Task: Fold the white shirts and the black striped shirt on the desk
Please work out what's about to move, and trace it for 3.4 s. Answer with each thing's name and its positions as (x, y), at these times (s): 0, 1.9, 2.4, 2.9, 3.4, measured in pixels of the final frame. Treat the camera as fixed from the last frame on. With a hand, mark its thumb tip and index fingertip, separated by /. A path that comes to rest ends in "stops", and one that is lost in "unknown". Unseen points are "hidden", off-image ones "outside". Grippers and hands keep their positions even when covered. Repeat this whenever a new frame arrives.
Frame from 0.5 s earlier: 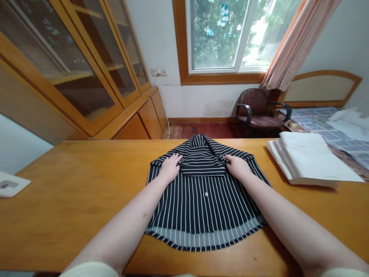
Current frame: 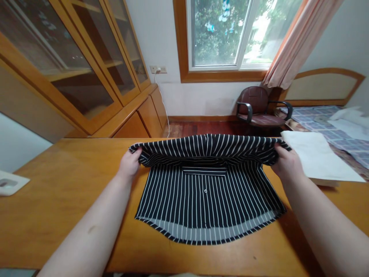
black striped shirt: (208, 185) (208, 180) (207, 172) (205, 171) (208, 182)
left hand: (143, 148)/(145, 145) (148, 180)/(145, 186) (160, 167)/(155, 169) (143, 161)/(143, 165) (154, 193)/(154, 188)

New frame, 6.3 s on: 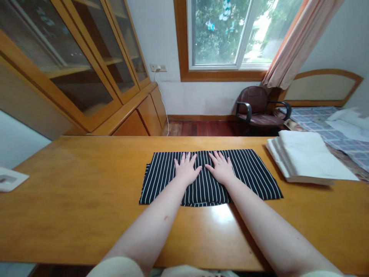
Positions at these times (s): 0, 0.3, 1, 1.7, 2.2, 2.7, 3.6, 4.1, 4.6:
left hand: (201, 166)/(196, 155) (184, 162)/(176, 154) (153, 162)/(147, 166) (152, 162)/(151, 160) (166, 161)/(164, 154) (162, 162)/(152, 159) (153, 162)/(151, 160) (154, 164)/(154, 165) (151, 159)/(151, 157)
right hand: (206, 165)/(210, 154) (220, 160)/(226, 151) (232, 159)/(239, 152) (232, 158)/(239, 152) unknown

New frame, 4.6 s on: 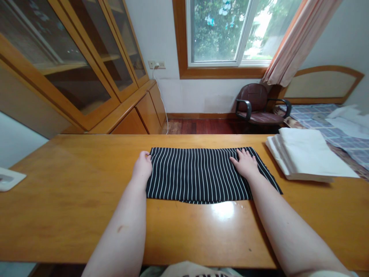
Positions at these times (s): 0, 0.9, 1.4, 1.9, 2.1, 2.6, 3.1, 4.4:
left hand: (150, 157)/(150, 155) (165, 161)/(164, 153) unknown
right hand: (231, 156)/(238, 149) (231, 156)/(237, 149) (232, 156)/(239, 150) (222, 156)/(229, 145) (194, 172)/(199, 156) (205, 178)/(211, 165) (233, 180)/(239, 167) unknown

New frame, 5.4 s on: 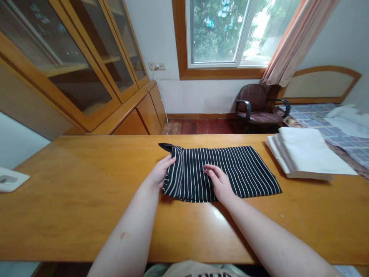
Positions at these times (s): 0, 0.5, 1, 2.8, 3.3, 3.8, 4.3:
black striped shirt: (218, 172) (226, 172) hidden (228, 172) (228, 173) (228, 174) (232, 172)
left hand: (177, 158)/(180, 154) (203, 174)/(206, 171) (178, 159)/(179, 157) (201, 175)/(199, 158) unknown

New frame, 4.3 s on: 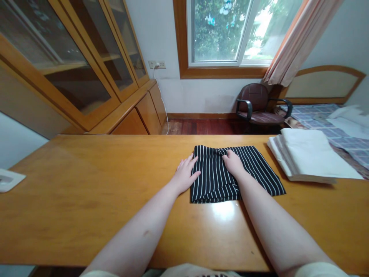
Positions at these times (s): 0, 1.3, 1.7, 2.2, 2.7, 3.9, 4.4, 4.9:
black striped shirt: (232, 174) (227, 174) (227, 173) (228, 171) (228, 173) (225, 175) (221, 175) (219, 182)
left hand: (200, 171)/(197, 157) (214, 203)/(211, 180) (200, 197)/(202, 194) (201, 194)/(206, 195) (200, 176)/(204, 172) (190, 168)/(189, 159) (183, 170)/(183, 167) (185, 174)/(194, 168)
right hand: (225, 155)/(223, 157) (218, 156)/(218, 152) (220, 154)/(220, 150) (221, 156)/(223, 149) (220, 156)/(222, 150) (206, 171)/(207, 157) (208, 167)/(208, 155) (210, 177)/(205, 161)

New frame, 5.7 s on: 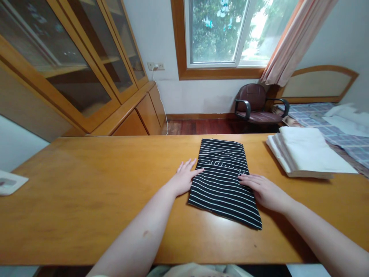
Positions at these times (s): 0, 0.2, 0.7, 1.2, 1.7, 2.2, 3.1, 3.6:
black striped shirt: (223, 180) (224, 180) (222, 171) (220, 171) (218, 162) (217, 166) (217, 167) (214, 166)
left hand: (199, 180)/(204, 170) (199, 179)/(204, 171) (196, 170)/(201, 167) (195, 169)/(202, 167) (199, 175)/(197, 158) (192, 167)/(193, 165) (201, 165)/(199, 154) (217, 172)/(218, 161)
right hand: (251, 190)/(238, 183) (252, 199)/(236, 183) unknown

